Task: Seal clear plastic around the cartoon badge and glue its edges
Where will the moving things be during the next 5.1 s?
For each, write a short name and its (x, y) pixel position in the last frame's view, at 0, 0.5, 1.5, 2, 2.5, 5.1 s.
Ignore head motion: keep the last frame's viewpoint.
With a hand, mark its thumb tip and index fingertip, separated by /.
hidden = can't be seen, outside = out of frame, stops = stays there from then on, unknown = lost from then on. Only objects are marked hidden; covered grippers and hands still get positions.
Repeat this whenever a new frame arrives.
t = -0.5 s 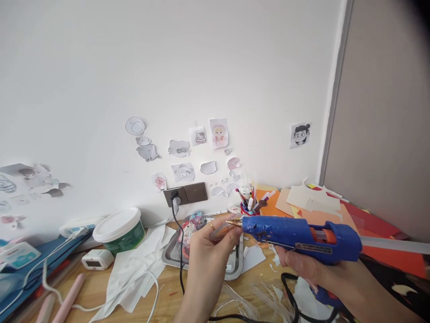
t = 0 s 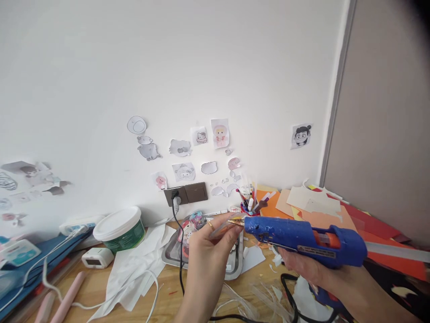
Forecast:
blue hot glue gun: hidden (311, 250) (312, 251) (311, 245) (303, 225) (305, 236)
cartoon badge in clear plastic: (229, 226) (230, 225) (227, 224) (224, 221) stops
left hand: (242, 225)/(242, 215) (241, 226)/(242, 215) (240, 224)/(239, 213) (236, 222)/(236, 212) (236, 218)/(235, 212) (234, 218)/(231, 212)

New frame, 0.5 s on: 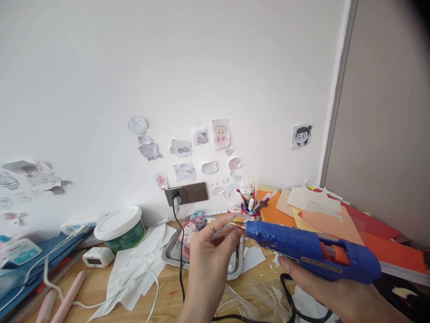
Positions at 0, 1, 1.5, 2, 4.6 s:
blue hot glue gun: (312, 250) (313, 252) (311, 246) (304, 226) (306, 236)
cartoon badge in clear plastic: (230, 225) (228, 224) (225, 222) stops
left hand: (242, 226)/(243, 215) (241, 224)/(240, 213) (237, 223)/(237, 212) (237, 218)/(236, 212) (235, 219)/(232, 212)
right hand: (286, 267)/(280, 258) (288, 252)/(283, 254) (288, 254)/(283, 259) (279, 240)/(285, 250) (279, 245)/(288, 253)

